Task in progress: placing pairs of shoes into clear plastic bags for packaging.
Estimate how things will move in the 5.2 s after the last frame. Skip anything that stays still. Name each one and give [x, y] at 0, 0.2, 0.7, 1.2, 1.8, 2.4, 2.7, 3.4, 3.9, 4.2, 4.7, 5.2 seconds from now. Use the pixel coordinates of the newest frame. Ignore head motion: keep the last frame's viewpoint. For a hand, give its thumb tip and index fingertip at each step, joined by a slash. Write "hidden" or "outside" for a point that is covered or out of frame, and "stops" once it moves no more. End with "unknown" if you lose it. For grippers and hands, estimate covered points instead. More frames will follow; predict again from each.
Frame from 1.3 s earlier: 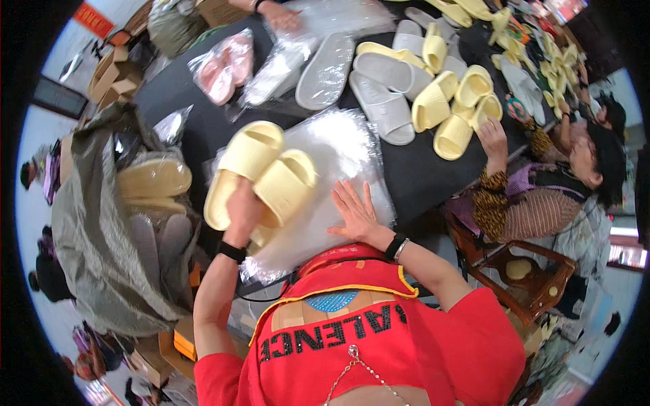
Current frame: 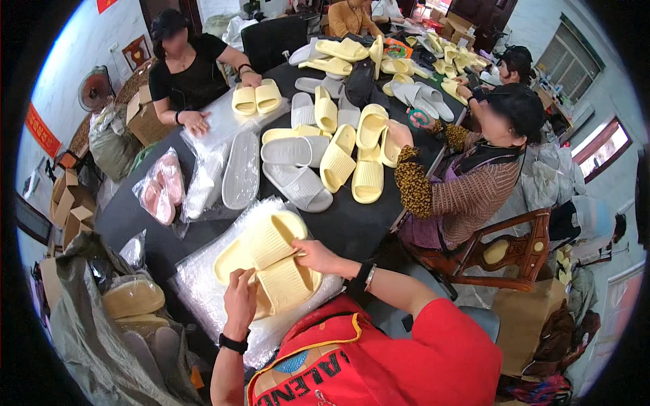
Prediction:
pair of yellow slippers: [269, 264] [280, 205] [341, 102] [358, 127] stops
pair of yellow slippers in clear wrapper: [132, 299] [132, 299] [132, 299] [132, 299] [132, 299] [132, 299] [132, 299] [128, 304] [163, 320] [249, 299] stops
left hand: [250, 287]/[250, 275] [227, 290]/[224, 277] [235, 320]/[232, 312] [211, 324]/[208, 325] [213, 266]/[187, 249] [222, 277]/[205, 269] [185, 288]/[174, 273] [148, 287]/[145, 282] [209, 344]/[203, 341] [222, 332]/[218, 327] [239, 348]/[225, 347] [225, 334]/[222, 335]
right hand: [296, 258]/[288, 246] [315, 209]/[311, 197] [326, 142]/[340, 126] [304, 223]/[310, 215] [300, 229]/[304, 226] [287, 232]/[293, 221] [285, 291]/[271, 272] [288, 300]/[274, 281] [268, 289]/[260, 289] [280, 267]/[280, 259] [285, 269]/[284, 259] [295, 272]/[290, 262]

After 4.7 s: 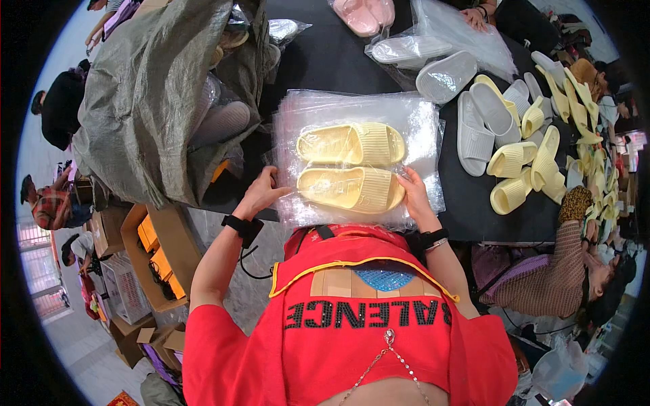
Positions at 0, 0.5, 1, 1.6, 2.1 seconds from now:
left hand: [289, 188]/[275, 174] [291, 165]/[286, 162] [287, 171]/[276, 157] [274, 153]/[272, 141] [269, 146]/[272, 139]

